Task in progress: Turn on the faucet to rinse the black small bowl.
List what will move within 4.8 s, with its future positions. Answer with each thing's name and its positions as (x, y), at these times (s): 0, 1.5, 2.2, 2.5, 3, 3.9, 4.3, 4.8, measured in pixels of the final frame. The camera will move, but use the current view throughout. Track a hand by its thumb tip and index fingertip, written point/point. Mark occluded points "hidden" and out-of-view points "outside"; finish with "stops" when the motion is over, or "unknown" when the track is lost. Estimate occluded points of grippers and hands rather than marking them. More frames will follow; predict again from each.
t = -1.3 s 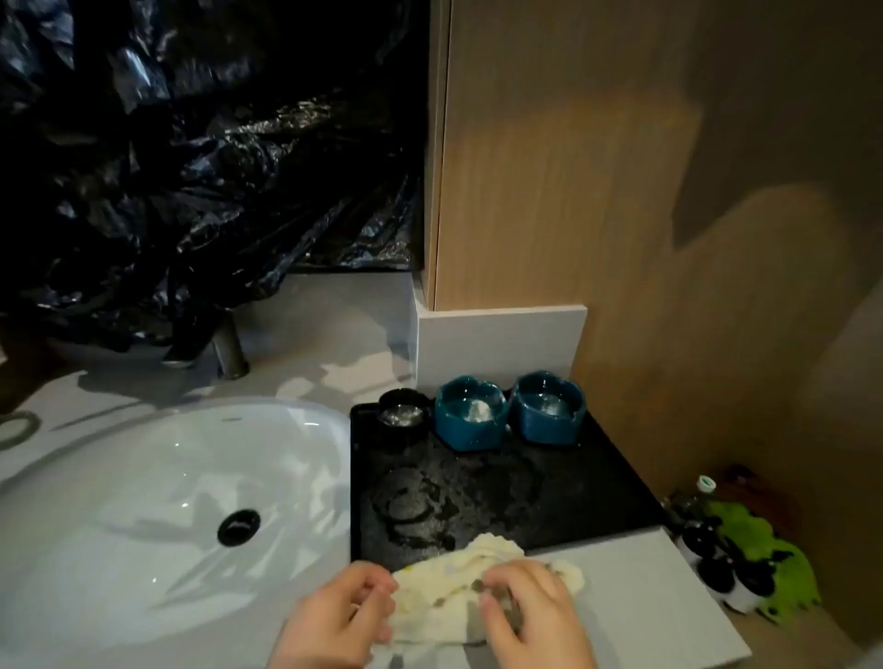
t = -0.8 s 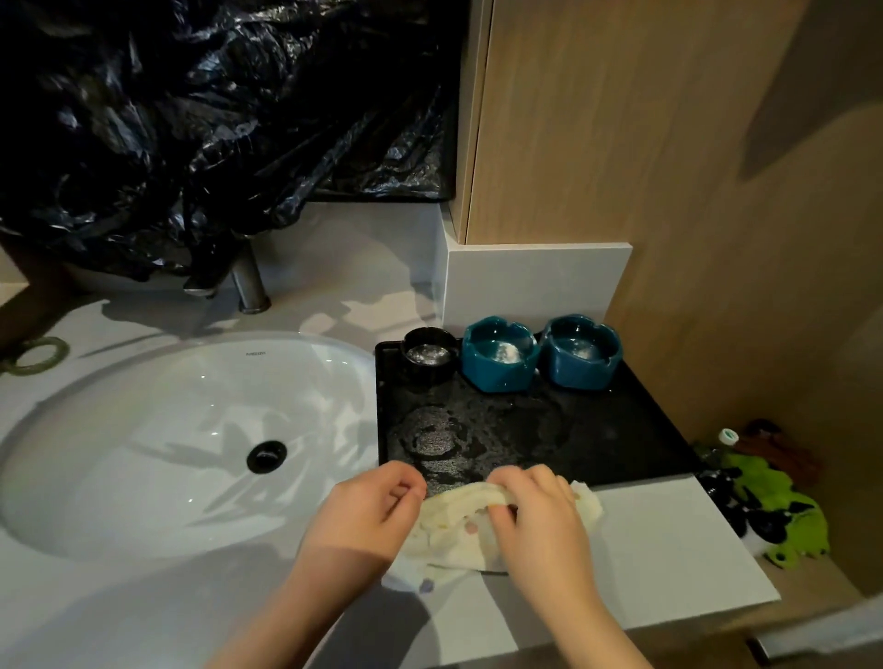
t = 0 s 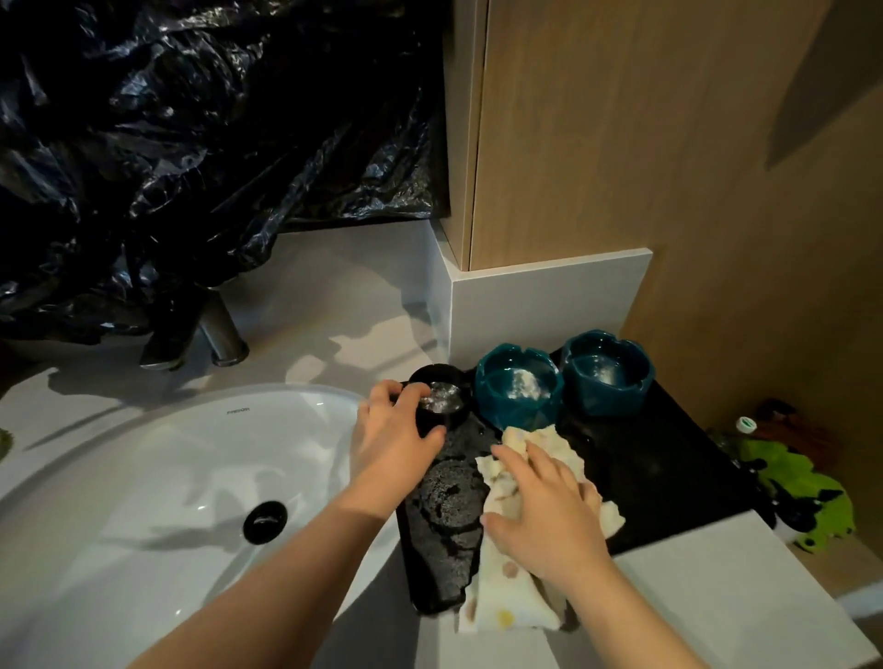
small black bowl: (440, 395) (169, 419) (183, 411) (186, 425) (222, 473) (207, 461) (193, 454) (214, 477)
cream spotted cloth: (524, 531) (225, 372) (224, 328) (234, 363) (270, 461) (273, 443) (225, 476) (231, 451)
dark faucet lever: hidden (169, 276) (182, 268) stops
left hand: (438, 418)/(425, 380) (152, 414)/(154, 411) (170, 405)/(174, 398) (168, 417)/(178, 415) (209, 468)/(206, 465) (192, 452)/(195, 439) (207, 454)/(187, 432) (216, 472)/(216, 447)
right hand: (484, 501)/(488, 431) (235, 288)/(228, 310) (213, 247)/(220, 269) (235, 278)/(230, 303) (267, 416)/(274, 406) (276, 411)/(274, 430) (242, 434)/(233, 448) (241, 462)/(208, 448)

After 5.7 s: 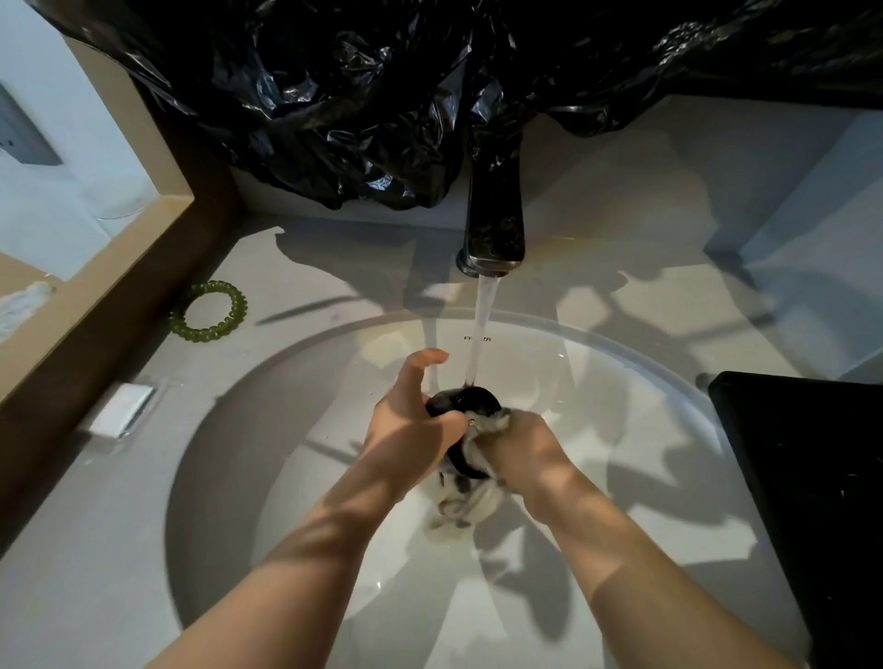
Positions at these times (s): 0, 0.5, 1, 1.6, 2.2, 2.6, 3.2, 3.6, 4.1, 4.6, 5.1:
small black bowl: (466, 428) (467, 412) (470, 423) (467, 425) (464, 415) (464, 433) (463, 420) (454, 414) (438, 413) (444, 410) (474, 421)
cream spotted cloth: (472, 472) (468, 468) (490, 398) (490, 421) (489, 408) (476, 460) (489, 448) (482, 392) (464, 402) (467, 406) (500, 475)
left hand: (449, 415)/(458, 363) (454, 402)/(439, 348) (473, 415)/(481, 414) (476, 423)/(477, 413) (462, 405)/(480, 397) (449, 430)/(470, 417) (456, 356)/(492, 384) (427, 367)/(472, 379) (421, 360)/(469, 386) (421, 359)/(482, 389) (458, 362)/(483, 388)
right hand: (475, 440)/(469, 435) (478, 442)/(463, 434) (495, 396)/(484, 394) (498, 399)/(478, 386) (491, 409)/(476, 400) (484, 407)/(473, 393) (492, 408)/(486, 413) (464, 398)/(486, 368) (412, 438)/(411, 412) (421, 423)/(429, 422) (522, 351)/(516, 387)

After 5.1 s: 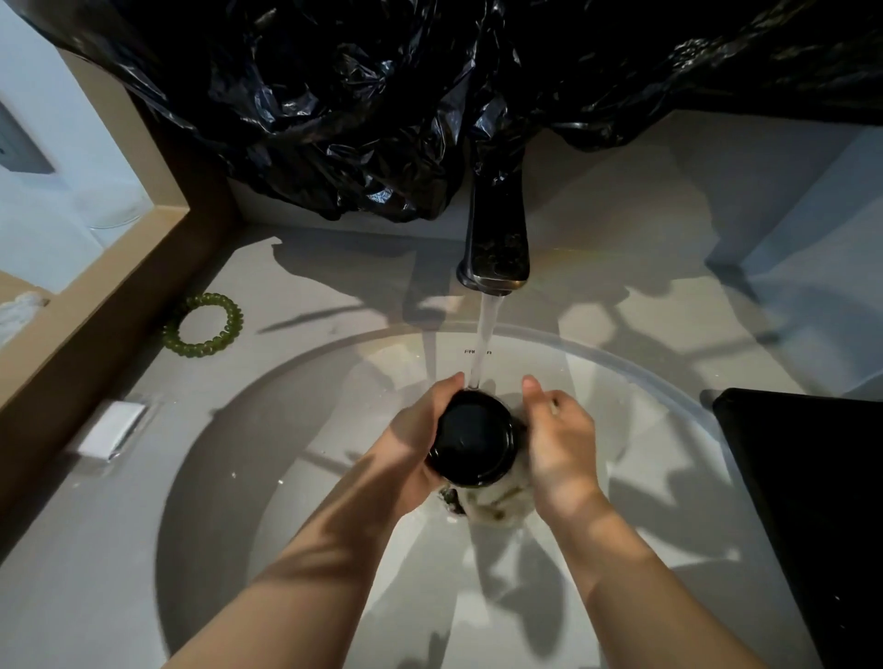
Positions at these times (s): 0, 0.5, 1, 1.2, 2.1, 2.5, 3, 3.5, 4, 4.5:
small black bowl: (475, 437) (468, 441) (444, 435) (478, 435) (463, 443) (466, 434) (471, 423) (475, 412) (472, 420) (452, 437)
cream spotted cloth: (502, 494) (481, 486) (458, 418) (489, 428) (463, 428) (435, 404) (450, 392) (483, 430) (489, 465) (503, 465)
left hand: (459, 377)/(484, 402) (449, 393)/(481, 396) (426, 367)/(473, 392) (465, 363)/(509, 389) (456, 384)/(484, 394) unknown
right hand: (524, 366)/(518, 403) (459, 379)/(435, 378) (436, 433)/(420, 391) (472, 366)/(458, 359) (462, 388)/(436, 368) (450, 393)/(416, 367) (447, 397)/(450, 344) (491, 361)/(480, 344) (523, 359)/(511, 385) (565, 368)/(567, 401)

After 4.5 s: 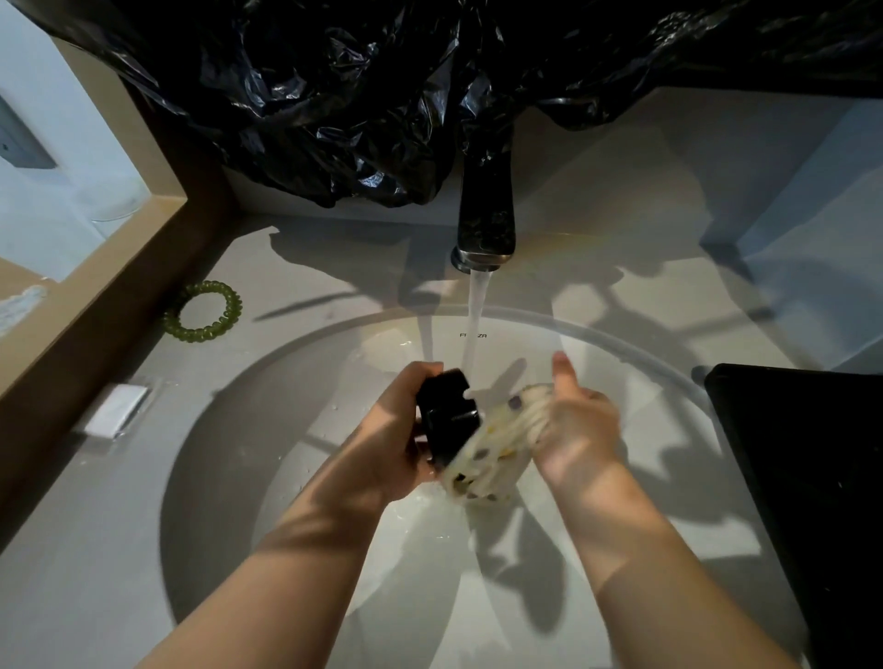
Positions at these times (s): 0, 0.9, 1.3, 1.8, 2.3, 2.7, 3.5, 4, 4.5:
small black bowl: (447, 417) (439, 407) (423, 418) (430, 414) (452, 418) (470, 414) (422, 398) (494, 390) (485, 396)
cream spotted cloth: (498, 444) (471, 407) (457, 425) (461, 440) (477, 444) (503, 397) (440, 400) (496, 455) (499, 462)
left hand: (453, 375)/(459, 397) (428, 360)/(464, 380) (425, 360)/(451, 389) (432, 367)/(446, 393) (454, 359)/(470, 386) (473, 359)/(502, 373) (403, 348)/(440, 363) (499, 347)/(503, 347) (510, 397)/(502, 361)
right hand: (558, 348)/(561, 381) (468, 389)/(484, 382) (439, 433)/(424, 417) (432, 429)/(432, 414) (465, 420)/(470, 438) (505, 356)/(488, 362) (420, 392)/(415, 388) (510, 330)/(480, 349) (507, 336)/(478, 356)

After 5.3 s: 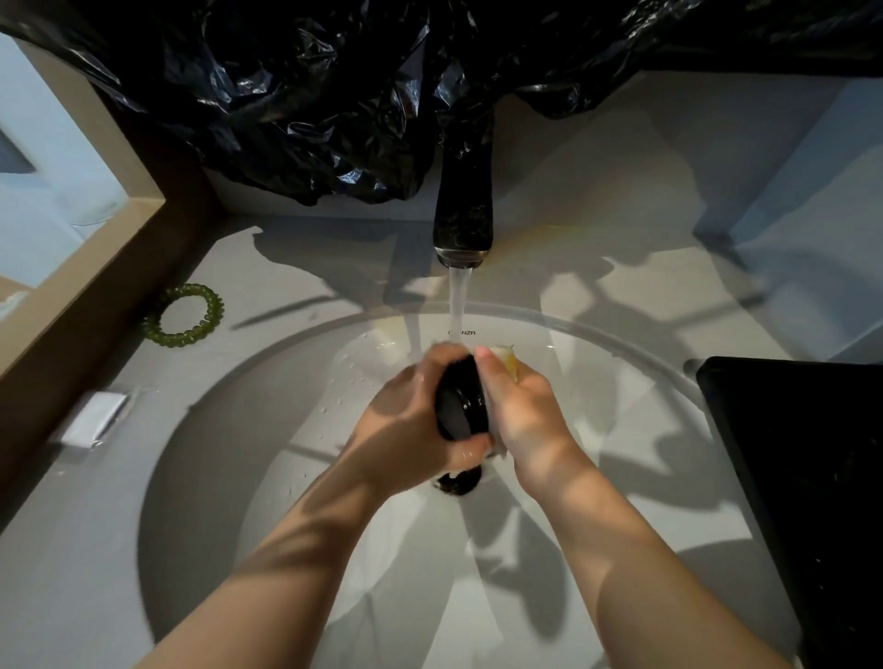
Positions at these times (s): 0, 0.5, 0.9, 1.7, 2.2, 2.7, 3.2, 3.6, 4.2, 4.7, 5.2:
small black bowl: (462, 399) (456, 396) (458, 400) (422, 400) (428, 401) (435, 395) (457, 431) (454, 404) (454, 393) (437, 394) (433, 399)
cream spotted cloth: (498, 393) (491, 404) (488, 416) (454, 413) (463, 424) (477, 384) (464, 390) (492, 404) (479, 439) (455, 387) (451, 406)
left hand: (491, 428)/(472, 353) (494, 442)/(458, 348) (479, 443)/(469, 353) (415, 368)/(453, 411) (430, 376)/(458, 390) (416, 362)/(465, 391) (434, 368)/(469, 431) (433, 349)/(453, 379) (430, 355)/(452, 378) (433, 361)/(439, 385) (425, 358)/(437, 391)
right hand: (477, 341)/(466, 363) (475, 341)/(463, 363) (473, 345)/(457, 365) (421, 393)/(441, 421) (458, 383)/(453, 413) (441, 388)/(458, 368) (477, 395)/(440, 376) (472, 377)/(474, 397) (481, 384)/(472, 367) (456, 388)/(424, 384) (443, 413)/(439, 395)

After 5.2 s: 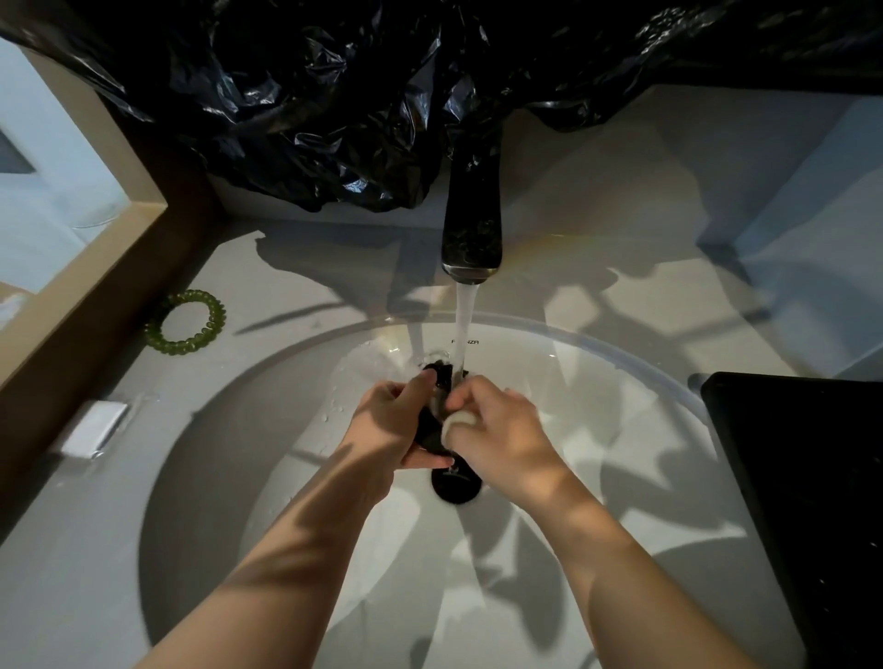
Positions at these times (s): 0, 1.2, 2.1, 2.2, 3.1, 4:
small black bowl: (436, 410) (472, 395) (441, 425) (430, 409) (447, 410) (453, 382)
cream spotted cloth: (454, 418) (502, 429) (481, 462) (481, 443) (494, 459) (568, 452)
left hand: (428, 368)/(440, 401) (436, 386)/(450, 383) (434, 411)/(416, 406) (421, 397)/(409, 395) (445, 398)/(438, 381) (383, 447)/(431, 402)
right hand: (446, 425)/(442, 406) (514, 376)/(461, 385) (484, 441)/(483, 447) (474, 421)/(480, 426) (483, 426)/(484, 448) (561, 386)/(527, 402)

